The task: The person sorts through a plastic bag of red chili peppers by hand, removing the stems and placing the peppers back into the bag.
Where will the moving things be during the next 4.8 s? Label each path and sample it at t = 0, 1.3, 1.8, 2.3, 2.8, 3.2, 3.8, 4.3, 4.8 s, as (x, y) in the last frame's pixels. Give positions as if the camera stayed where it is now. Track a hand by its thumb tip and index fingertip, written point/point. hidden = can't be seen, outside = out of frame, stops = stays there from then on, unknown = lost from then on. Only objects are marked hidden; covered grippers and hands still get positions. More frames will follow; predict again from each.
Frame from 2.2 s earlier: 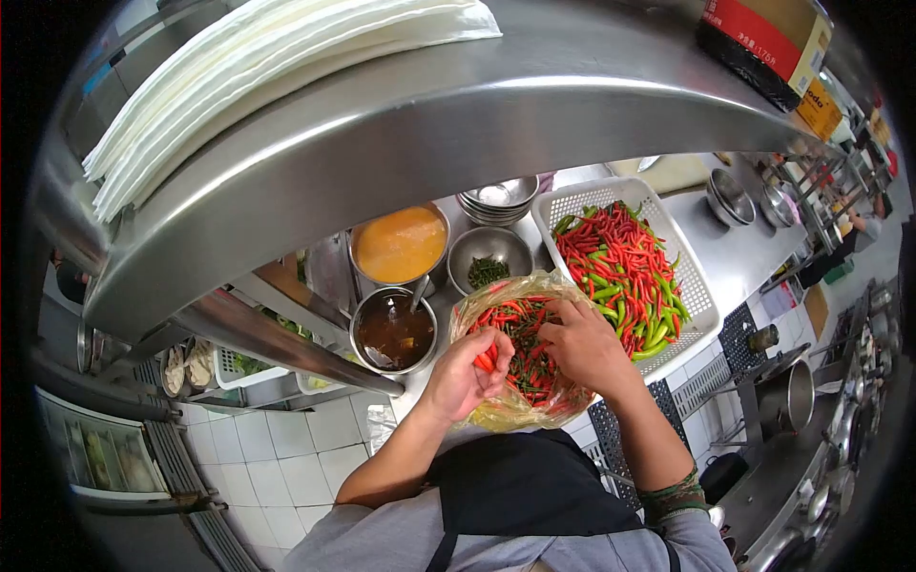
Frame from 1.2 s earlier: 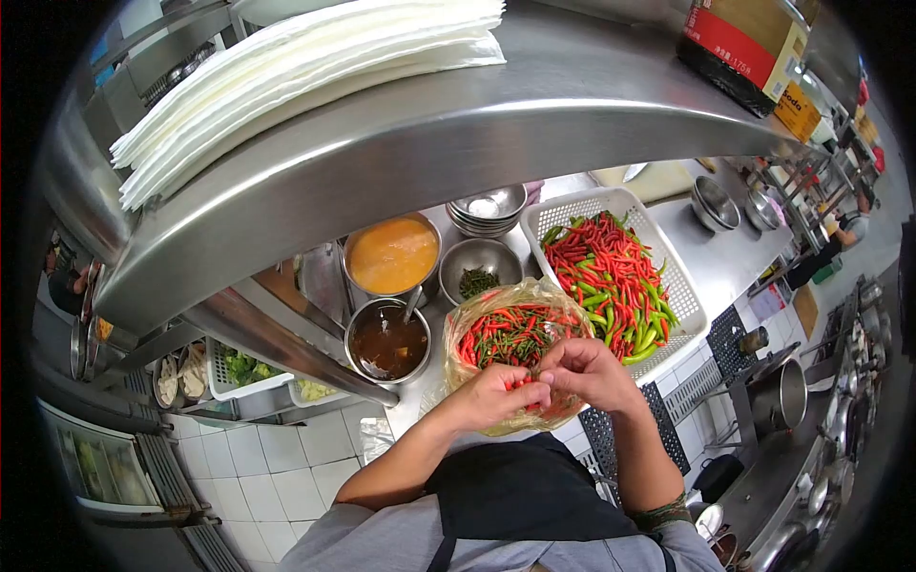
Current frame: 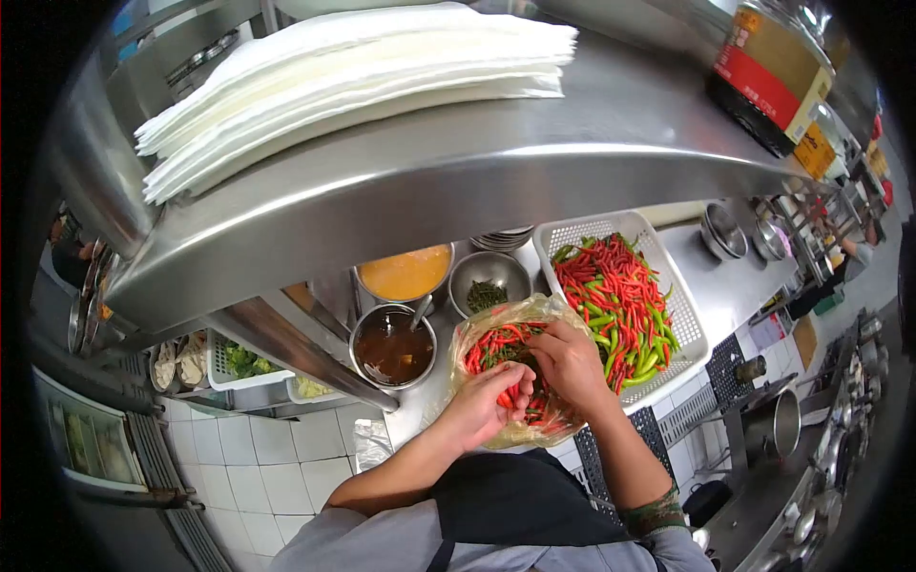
handful of red chili peppers: (508, 396) (509, 408) (498, 387) (519, 406) (525, 435) (517, 418) (495, 388) (495, 388) (508, 399)
left hand: (515, 367)/(529, 377) (519, 378)/(529, 390) (517, 365)/(522, 373) (537, 375)/(540, 392) (549, 416)/(543, 436) (535, 406)/(541, 407) (514, 375)/(517, 378) (515, 377)/(520, 381) (521, 367)/(528, 371)
right hand: (541, 351)/(535, 341) (533, 357)/(530, 346) (538, 342)/(539, 336) (548, 377)/(548, 374) (556, 415)/(564, 414) (557, 377)/(551, 358) (549, 395)/(547, 382) (539, 374)/(545, 367) (532, 399)/(530, 394)

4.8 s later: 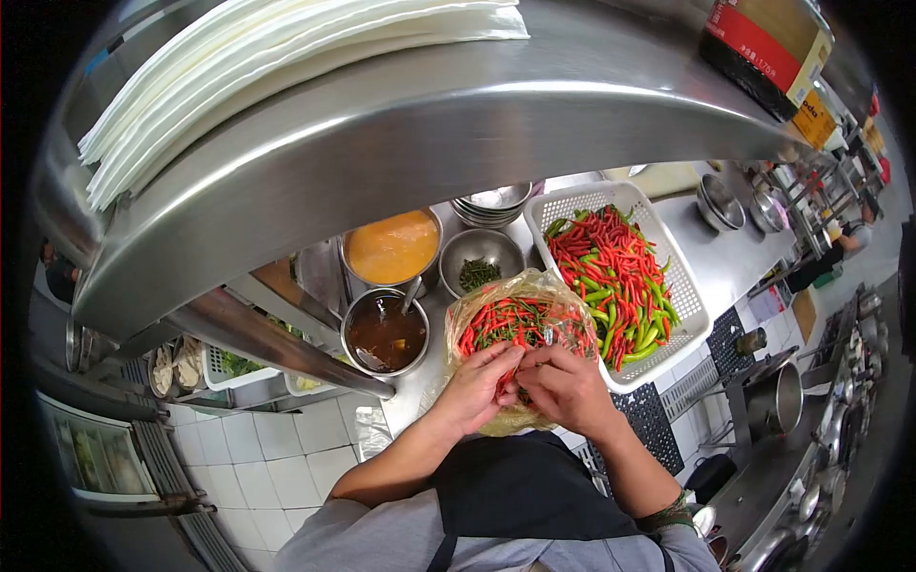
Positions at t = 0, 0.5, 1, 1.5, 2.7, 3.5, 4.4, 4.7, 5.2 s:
handful of red chili peppers: (504, 382) (501, 381) (498, 380) (494, 378) (518, 394) (618, 251) hidden hidden hidden
left hand: (516, 348)/(523, 352) (529, 371)/(526, 387) (512, 364)/(524, 365) (508, 351)/(511, 359) (529, 358)/(534, 378) (630, 214)/(633, 226) (556, 440)/(568, 406) (568, 443)/(580, 408) (556, 450)/(575, 417)
right hand: (529, 382)/(526, 376) (534, 359)/(532, 350) (560, 341)/(564, 326) (547, 353)/(550, 339) (542, 356)/(561, 362) (538, 369)/(543, 359) (596, 333)/(591, 315) (598, 334)/(597, 316) (578, 362)/(579, 318)

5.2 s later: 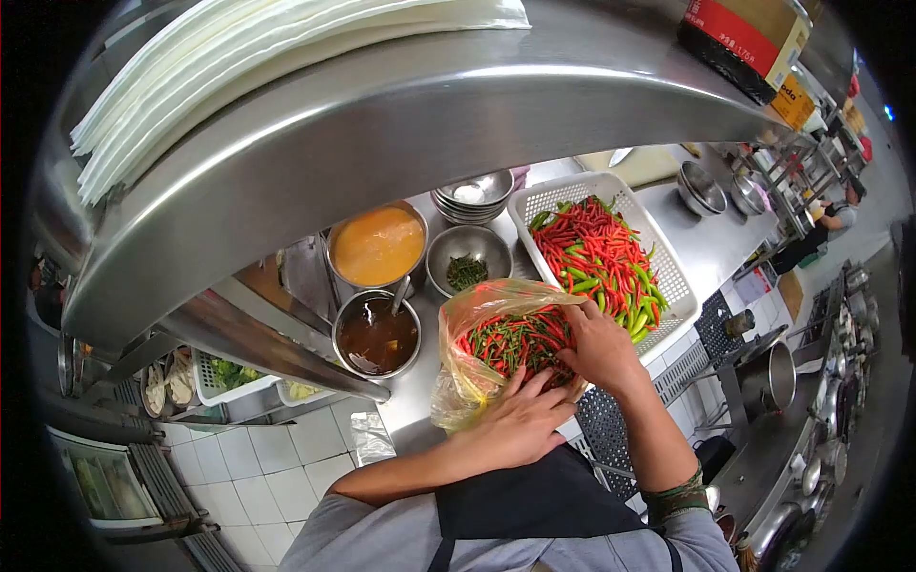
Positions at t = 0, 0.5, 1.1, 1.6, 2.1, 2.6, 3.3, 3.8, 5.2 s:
handful of red chili peppers: hidden hidden hidden hidden hidden (539, 344) (546, 360) (502, 341) (512, 346)
left hand: (558, 439)/(574, 405) (543, 414)/(550, 382) (533, 432)/(552, 404) (521, 435)/(530, 407) (523, 460)/(523, 438) (536, 365)/(532, 330) (544, 370)/(543, 374) (515, 347)/(520, 347) (509, 348)/(519, 341)
right hand: (572, 350)/(570, 307) (559, 348)/(552, 310) (551, 347)/(537, 324) (560, 338)/(545, 311) (548, 381)/(534, 369) (534, 350)/(542, 351) (550, 342)/(559, 336) (557, 355)/(559, 346) (533, 327)/(542, 329)

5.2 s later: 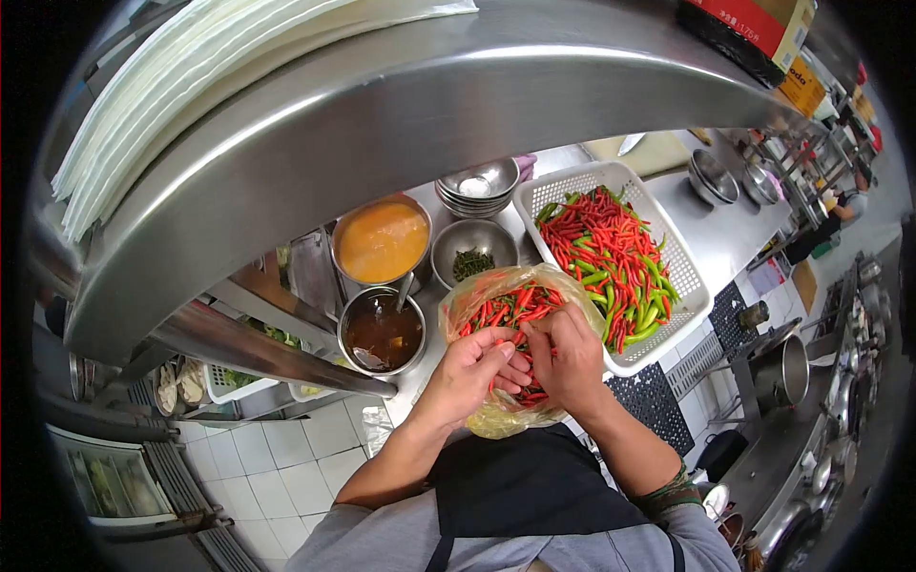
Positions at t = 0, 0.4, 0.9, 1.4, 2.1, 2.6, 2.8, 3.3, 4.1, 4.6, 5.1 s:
handful of red chili peppers: (512, 345) (468, 361) (498, 353) (499, 377) (497, 362) (507, 369) (499, 362) (533, 382) (484, 325) (523, 389) (516, 384)
left hand: (509, 346)/(521, 338) (473, 344)/(480, 341) (526, 348)/(514, 343) (504, 352)/(512, 379) (523, 354)/(516, 353) (515, 350)/(516, 368) (510, 347)/(513, 360) (538, 360)/(538, 384) (496, 315)/(503, 321) (540, 364)/(542, 384) (522, 343)/(525, 367)
right hand: (533, 325)/(543, 327) (541, 334)/(528, 327) (544, 360)/(544, 349) (548, 333)/(554, 328) (529, 368)/(535, 357) (540, 296)/(542, 291) (542, 303)/(545, 294) (547, 362)/(550, 359) (541, 320)/(544, 315) (554, 370)/(552, 358) (543, 356)/(542, 349)

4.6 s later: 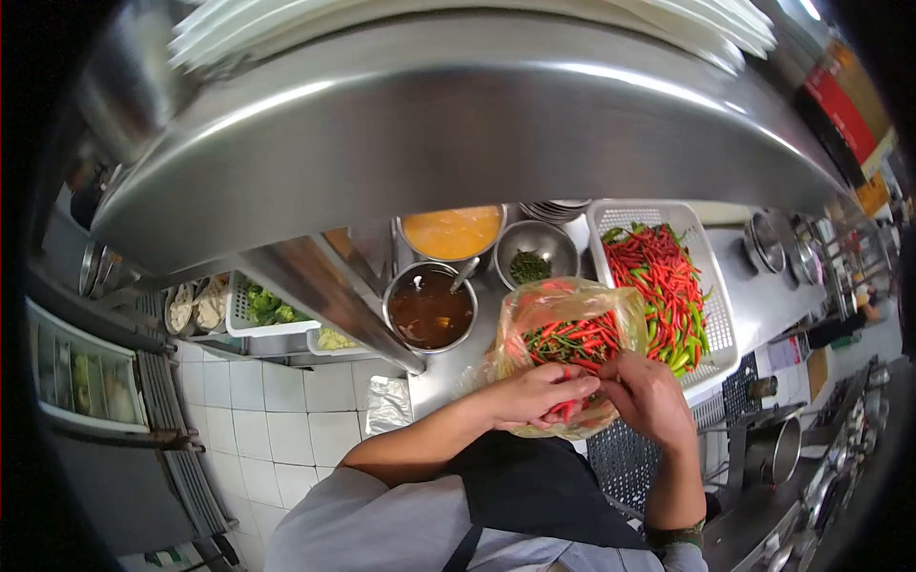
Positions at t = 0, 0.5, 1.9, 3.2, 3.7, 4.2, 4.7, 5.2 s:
handful of red chili peppers: (568, 400) (564, 394) (572, 382) (566, 398) (550, 381) (532, 367) (553, 389) (553, 391)
left hand: (592, 380)/(587, 399) (580, 356)/(576, 379) (584, 362)/(580, 383) (575, 377)/(577, 393) (564, 356)/(568, 370) (539, 329)/(553, 352) (572, 349)/(582, 357) (580, 378)/(585, 388)
right hand: (605, 389)/(606, 377) (596, 373)/(599, 366) (607, 341)/(616, 338) (607, 361)/(596, 360) (612, 342)/(616, 336) (589, 348)/(588, 339) (592, 380)/(587, 369) (597, 376)/(589, 372)

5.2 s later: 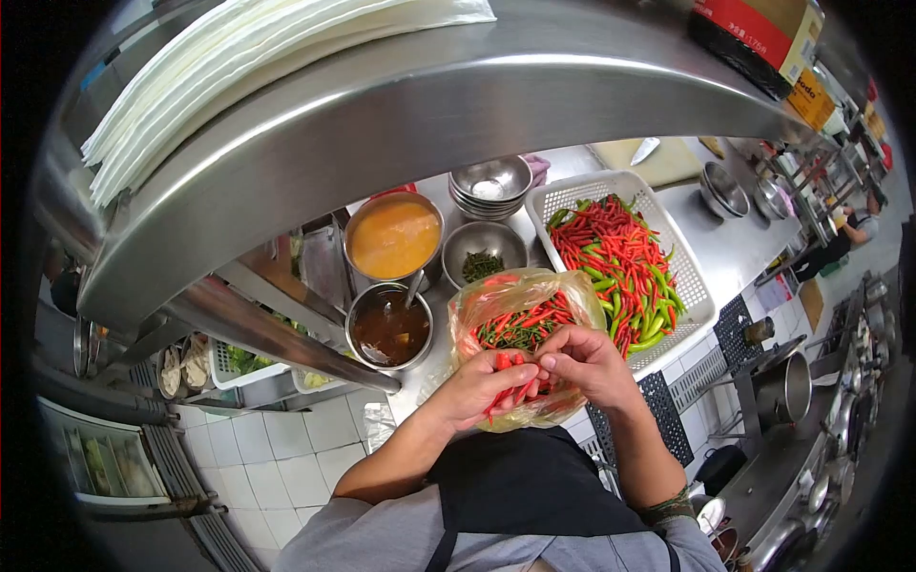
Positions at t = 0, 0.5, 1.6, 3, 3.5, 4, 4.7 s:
handful of red chili peppers: (507, 383) (482, 367) (515, 361) (485, 355) (503, 364) (483, 353) (528, 358)
left hand: (530, 365)/(539, 374) (492, 338)/(502, 347) (536, 345)/(545, 357) (493, 326)/(506, 334) (524, 345)/(531, 350) (496, 334)/(506, 332) (550, 335)/(552, 347)
right hand: (546, 360)/(539, 357) (573, 320)/(570, 308) (546, 320)/(544, 325) (545, 345)/(549, 327) (536, 322)/(548, 324) (534, 344)/(539, 336) (565, 323)/(580, 334)

